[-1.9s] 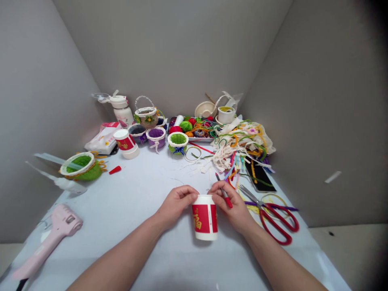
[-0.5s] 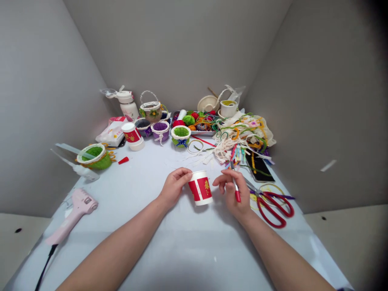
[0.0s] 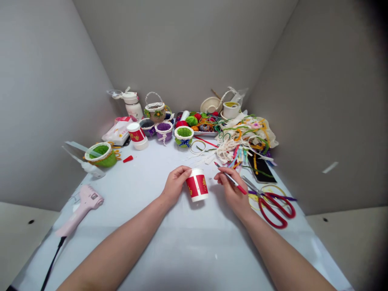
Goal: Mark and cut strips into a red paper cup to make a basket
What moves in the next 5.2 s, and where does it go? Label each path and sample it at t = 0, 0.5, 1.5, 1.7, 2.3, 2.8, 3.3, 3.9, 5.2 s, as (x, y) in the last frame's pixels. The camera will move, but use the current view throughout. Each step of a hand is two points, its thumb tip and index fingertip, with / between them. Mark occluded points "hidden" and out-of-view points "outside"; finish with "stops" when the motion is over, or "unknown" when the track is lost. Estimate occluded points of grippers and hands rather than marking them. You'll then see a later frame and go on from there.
red and white paper cup: (197, 185) (197, 189) (197, 189) (198, 189) (199, 192) (197, 193) (197, 194) stops
red and silver pen: (231, 179) (239, 178) (229, 178) (229, 182) (229, 186) (228, 185) (228, 190) (228, 194) (228, 197)
left hand: (191, 171)/(192, 174) (193, 174)/(194, 178) (196, 174)/(196, 179) (196, 174)/(196, 179) (197, 176)/(197, 183) (196, 177)/(196, 184) (196, 181)/(196, 184) (197, 182)/(198, 185) (198, 184)/(200, 188)
right hand: (222, 175)/(219, 170) (223, 173)/(227, 172) (208, 173)/(209, 174) (211, 174)/(212, 175) (212, 177)/(212, 176) (210, 178)/(211, 180) (209, 181)/(210, 181) (208, 183)/(211, 182) (206, 186)/(209, 186)

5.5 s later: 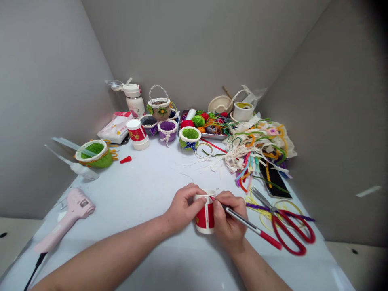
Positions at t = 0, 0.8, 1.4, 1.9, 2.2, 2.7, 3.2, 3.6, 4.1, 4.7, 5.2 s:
red and silver pen: (245, 221) (244, 221) (244, 220) (244, 220) (245, 220) (247, 222) (254, 216) (246, 220) stops
right hand: (216, 203)/(220, 204) (215, 202)/(220, 203) (215, 202)/(220, 203) (215, 202)/(220, 203) (216, 202)/(220, 204) (217, 202)/(222, 204) (234, 192)/(228, 184) (219, 200)/(222, 204) (217, 200)/(221, 204) stops

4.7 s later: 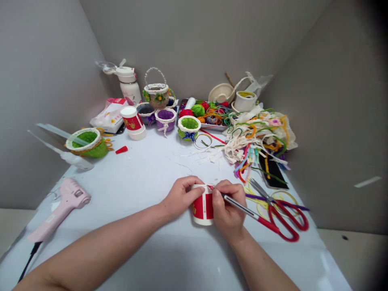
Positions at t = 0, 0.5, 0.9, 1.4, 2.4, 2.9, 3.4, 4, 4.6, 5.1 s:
red and white paper cup: (203, 205) (203, 205) (203, 205) (205, 203) (198, 189) (200, 190) (202, 193) stops
red and silver pen: (243, 209) (243, 208) (243, 208) (244, 195) (240, 200) (250, 196) (251, 210) stops
left hand: (205, 189)/(205, 194) (205, 189)/(204, 194) (204, 189)/(204, 194) (201, 185)/(199, 188) (211, 192)/(196, 164) (213, 194)/(197, 165) (213, 197)/(200, 167) (214, 198)/(201, 169) stops
right hand: (216, 191)/(220, 194) (215, 191)/(220, 194) (214, 191)/(219, 194) (230, 174)/(228, 171) (228, 177)/(229, 166) (227, 182)/(226, 179) (222, 190)/(226, 189) stops

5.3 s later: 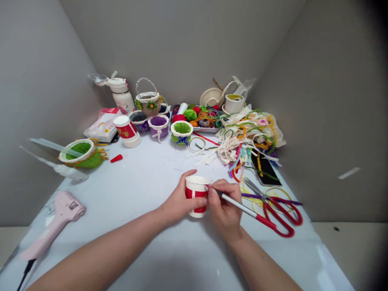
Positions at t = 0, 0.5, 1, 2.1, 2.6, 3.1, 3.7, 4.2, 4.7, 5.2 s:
red and silver pen: (241, 206) (240, 206) (240, 206) (241, 208) (240, 208) (240, 207) (239, 206) (244, 194) (242, 197) (242, 205)
left hand: (208, 202)/(195, 172) (208, 201)/(195, 172) (207, 201)/(195, 172) (207, 202)/(195, 172) (207, 202)/(195, 172) (207, 202)/(195, 172) (207, 201)/(195, 172) (203, 189)/(196, 175) (203, 192)/(204, 180) (208, 198)/(202, 180)
right hand: (212, 190)/(216, 191) (212, 190)/(216, 191) (212, 190)/(216, 191) (212, 190)/(216, 191) (212, 190)/(216, 191) (212, 190)/(215, 191) (211, 191)/(215, 192) (223, 178)/(224, 177) (218, 184)/(218, 182) (214, 188)/(217, 187)

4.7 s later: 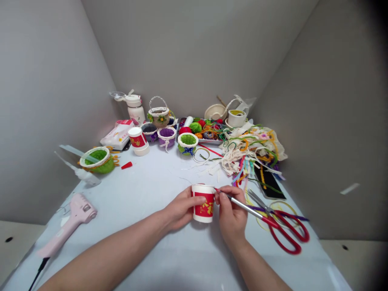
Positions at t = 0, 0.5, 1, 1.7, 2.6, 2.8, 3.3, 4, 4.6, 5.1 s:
red and white paper cup: (203, 204) (203, 206) (202, 206) (203, 206) (202, 207) (202, 207) (202, 207) (202, 207) (203, 207) (197, 197)
red and silver pen: (246, 207) (245, 215) (245, 218) (244, 218) (243, 218) (243, 218) (243, 218) (244, 218) (243, 218) (245, 190)
left hand: (208, 200)/(209, 189) (212, 206)/(206, 189) (213, 209)/(206, 189) (213, 209)/(206, 190) (214, 209)/(206, 190) (214, 209)/(206, 190) (214, 209)/(206, 190) (214, 209)/(206, 190) (213, 209)/(206, 190) (202, 189)/(202, 186)
right hand: (222, 193)/(222, 192) (218, 197)/(221, 196) (217, 200)/(220, 200) (216, 200)/(219, 201) (215, 200)/(219, 201) (215, 200)/(219, 201) (215, 200)/(219, 201) (215, 200)/(219, 201) (215, 200)/(219, 200) (218, 183)/(220, 185)

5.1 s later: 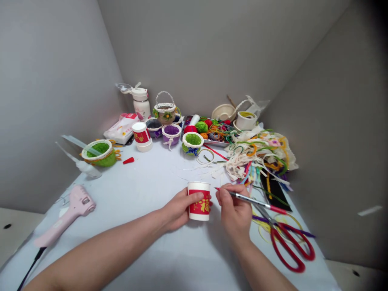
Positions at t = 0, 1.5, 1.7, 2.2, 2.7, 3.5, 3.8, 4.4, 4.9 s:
red and silver pen: (251, 200) (238, 203) (237, 203) (237, 202) (236, 202) (237, 202) (237, 187) (240, 195) (250, 203)
left hand: (205, 194)/(204, 189) (207, 198)/(199, 185) (207, 198)/(198, 186) (207, 198)/(198, 186) (206, 198)/(198, 186) (207, 198)/(199, 186) (203, 191)/(200, 184) stops
right hand: (222, 189)/(225, 192) (212, 189)/(215, 192) (212, 189)/(215, 192) (211, 189)/(214, 192) (211, 189)/(214, 193) (212, 188)/(216, 193) (219, 178)/(223, 183) (219, 184)/(221, 188) (222, 187)/(226, 191)

